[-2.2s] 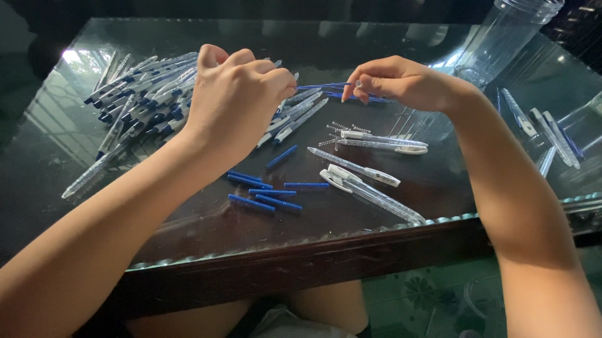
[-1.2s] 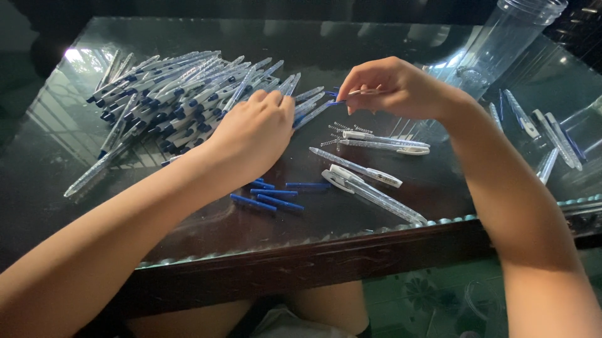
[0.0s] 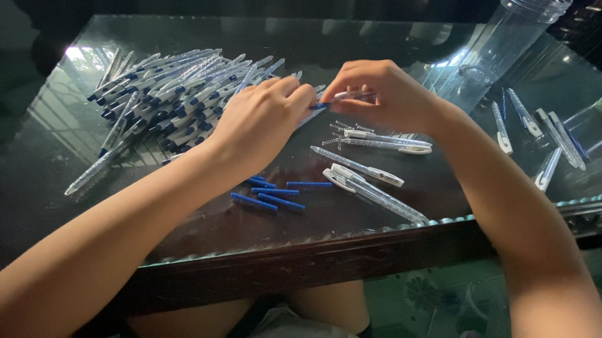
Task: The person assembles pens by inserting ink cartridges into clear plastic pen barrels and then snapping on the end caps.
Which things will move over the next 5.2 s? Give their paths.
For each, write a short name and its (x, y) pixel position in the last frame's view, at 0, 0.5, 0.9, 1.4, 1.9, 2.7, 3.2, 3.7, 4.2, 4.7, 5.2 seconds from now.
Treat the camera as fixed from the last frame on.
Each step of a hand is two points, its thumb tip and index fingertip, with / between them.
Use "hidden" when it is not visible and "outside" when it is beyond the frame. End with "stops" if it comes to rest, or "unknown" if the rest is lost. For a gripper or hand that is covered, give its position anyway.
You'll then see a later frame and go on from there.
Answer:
clear pen barrel with white clip: (357, 95) (347, 88) (344, 91) (342, 95) hidden hidden hidden hidden hidden hidden hidden
clear pen barrel with white clip: (385, 139) (385, 139) (385, 139) (385, 139) (385, 139) (390, 124) (383, 108) (379, 90) stops
short blue plastic tube: (316, 106) (307, 98) (304, 95) hidden hidden hidden hidden hidden hidden hidden hidden
small metal spring: (365, 128) (365, 128) (365, 128) (365, 128) (365, 128) (362, 126) (361, 124) (354, 112) (355, 119) (358, 111) (355, 120)
left hand: (307, 106)/(297, 111) (313, 103)/(317, 92) (298, 99)/(289, 93) (320, 109)/(300, 100) (204, 114)/(212, 102) (284, 114)/(263, 112) (294, 121)/(275, 128) (300, 122)/(276, 124) (299, 128)/(277, 128) (301, 129)/(281, 128) (301, 129)/(283, 127)
right hand: (333, 111)/(322, 104) (334, 100)/(321, 81) (329, 102)/(325, 85) (326, 109)/(319, 90) (369, 126)/(370, 128) (368, 127)/(370, 123) (366, 128)/(374, 126) (361, 112)/(362, 113) (364, 111)/(357, 115) (361, 120)/(355, 114) (358, 117)/(352, 112)

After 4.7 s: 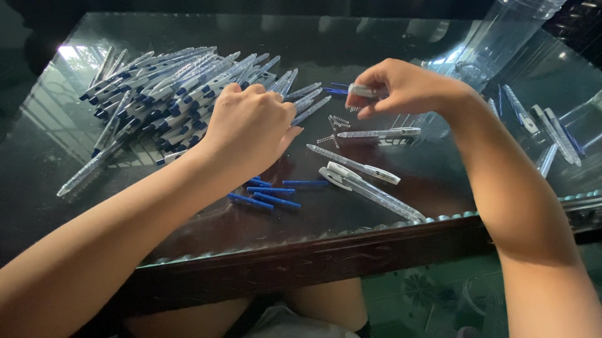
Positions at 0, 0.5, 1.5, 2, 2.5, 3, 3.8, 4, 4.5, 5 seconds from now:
clear pen barrel with white clip: (373, 93) (372, 90) (346, 94) (341, 98) (346, 90) (387, 78) (386, 73) (385, 75) (383, 74) (361, 91)
short blue plastic tube: (305, 183) (305, 183) (305, 183) (305, 183) (305, 183) (306, 180) (299, 108) (300, 109) (295, 102) (294, 101)
thin blue ink cartridge: hidden hidden hidden hidden hidden (349, 92) (333, 96) (331, 99) (326, 96) (319, 108)
small metal spring: (355, 109) (352, 118) (313, 100) hidden hidden hidden hidden hidden hidden hidden
left hand: (297, 127)/(277, 126) (298, 127)/(279, 125) (301, 92)/(298, 102) (308, 96)/(303, 106) (335, 119)/(302, 130) (302, 181)/(295, 175) (259, 111)/(300, 106) (268, 114)/(305, 103) (280, 112)/(300, 91) (313, 102)/(311, 101)
right hand: (357, 118)/(352, 111) (355, 115)/(349, 109) (328, 108)/(318, 107) (328, 113)/(304, 98) (334, 86)/(330, 103) (372, 92)/(373, 82) (362, 92)/(353, 92) (360, 95)/(352, 95) (360, 97)/(350, 94) (335, 110)/(327, 108)

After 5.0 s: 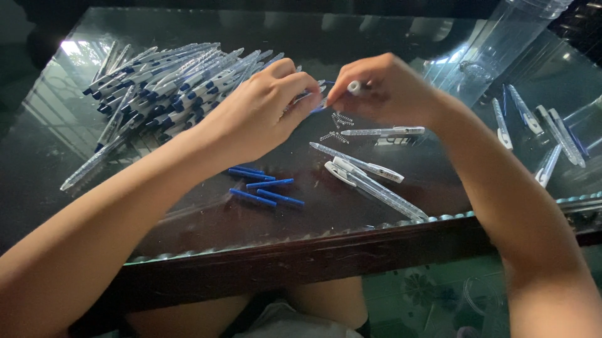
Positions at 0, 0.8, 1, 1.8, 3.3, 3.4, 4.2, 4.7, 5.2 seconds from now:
clear pen barrel with white clip: (364, 89) (362, 87) (362, 72) (338, 88) (344, 83) (344, 83) (341, 81) (348, 70) (346, 75)
short blue plastic tube: (296, 99) (293, 98) hidden hidden hidden hidden (299, 99) (301, 91) (304, 82)
thin blue ink cartridge: (321, 106) (319, 97) (324, 66) (310, 89) hidden hidden hidden hidden hidden
left hand: (316, 100)/(313, 99) (308, 99)/(293, 108) (294, 68)/(267, 87) (295, 82)/(280, 99) (307, 73)/(287, 109) (306, 71)/(291, 117) (308, 77)/(298, 121) (302, 77)/(299, 115) (309, 83)/(293, 85)
right hand: (337, 108)/(329, 106) (329, 101)/(322, 97) (352, 90)/(327, 68) (336, 102)/(312, 59) (324, 95)/(328, 84) (322, 93)/(327, 89) (333, 77)/(332, 92) (330, 75)/(335, 72) (327, 84)/(338, 72)

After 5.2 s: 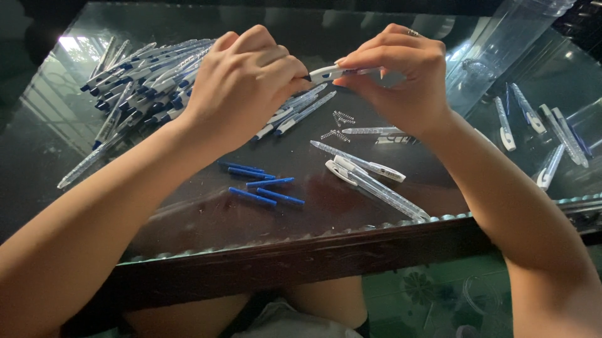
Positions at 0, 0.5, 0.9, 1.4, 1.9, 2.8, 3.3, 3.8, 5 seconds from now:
clear pen barrel with white clip: (348, 71) (344, 81) (240, 73) hidden hidden hidden hidden hidden hidden
clear pen barrel with white clip: (380, 131) (380, 131) (380, 131) (395, 98) (336, 86) (354, 107) (345, 92) (358, 81) (384, 73)
short blue plastic tube: (270, 181) (270, 181) (270, 181) (270, 181) (270, 181) (270, 181) (270, 181) (270, 181) (285, 161)
small metal spring: (340, 135) (340, 135) (340, 135) (340, 135) (340, 135) (339, 123) (337, 117) (323, 82) hidden
left hand: (311, 80)/(295, 81) (314, 77)/(299, 86) (185, 103)/(202, 101) (276, 92)/(253, 88) (317, 90)/(317, 93) (323, 128)/(309, 127) (337, 115)/(324, 122) (320, 83)/(312, 94) (283, 161)/(279, 155)
right hand: (329, 80)/(340, 68) (321, 96)/(324, 69) (382, 130)/(377, 117) (387, 92)/(388, 94) (372, 104)/(362, 101) (346, 126)/(350, 133) (343, 115)/(335, 113) (352, 84)/(336, 89) (372, 83)/(375, 82)

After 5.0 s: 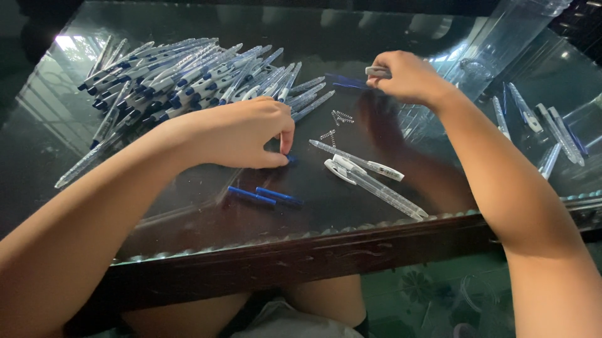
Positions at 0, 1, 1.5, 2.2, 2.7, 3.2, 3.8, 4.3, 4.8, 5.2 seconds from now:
clear pen barrel with white clip: (384, 72) (389, 73) (379, 75) (384, 70) (383, 71) (375, 77) (335, 95) (342, 81) (341, 85) (241, 65)
short blue plastic tube: (286, 160) (300, 104) (302, 103) hidden hidden hidden hidden (301, 84) hidden hidden
thin blue ink cartridge: (346, 79) (334, 98) (328, 97) (323, 76) (320, 78) (316, 79) hidden hidden hidden hidden
left hand: (283, 159)/(279, 154) (298, 111)/(279, 119) (303, 105)/(308, 110) (279, 82)/(285, 90) (277, 80)/(282, 87) (275, 74)/(280, 82) (312, 103)/(307, 82) (298, 87)/(269, 92) (307, 90)/(276, 97) (213, 66)/(187, 71)
right hand: (371, 82)/(374, 82) (361, 99)/(364, 100) (350, 98)/(348, 95) (368, 79)/(357, 77) (365, 80)/(353, 77) (359, 89)/(343, 82) (324, 107)/(303, 89) (327, 93)/(324, 81) (322, 99)/(323, 84) (374, 90)/(376, 83)

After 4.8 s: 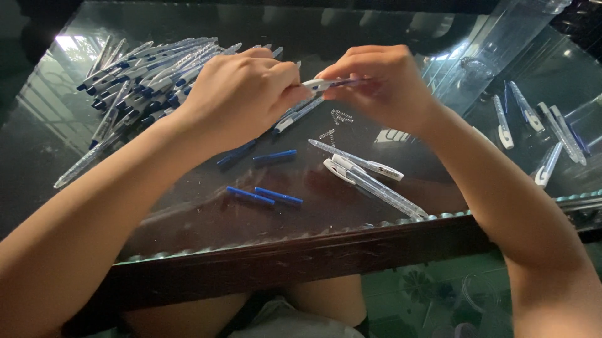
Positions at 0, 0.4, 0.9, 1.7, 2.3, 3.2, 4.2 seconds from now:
clear pen barrel with white clip: (339, 84) (240, 64) hidden hidden hidden hidden hidden
clear pen barrel with white clip: (357, 160) (357, 160) (355, 158) (389, 47) (381, 48) (357, 80) (344, 80)
small metal spring: (326, 134) (326, 134) (326, 134) (328, 134) (325, 125) (320, 92) hidden
left hand: (305, 89)/(274, 96) (211, 65)/(186, 70) (300, 125)/(277, 117) (311, 132)/(315, 135) (312, 122)/(313, 123) (303, 88)/(298, 93) (315, 73)/(302, 80)
right hand: (320, 98)/(321, 82) (373, 89)/(375, 82) (346, 163)/(350, 158) (391, 62)/(373, 31) (375, 60)/(360, 61) (350, 81)/(328, 84) (344, 70)/(330, 78)

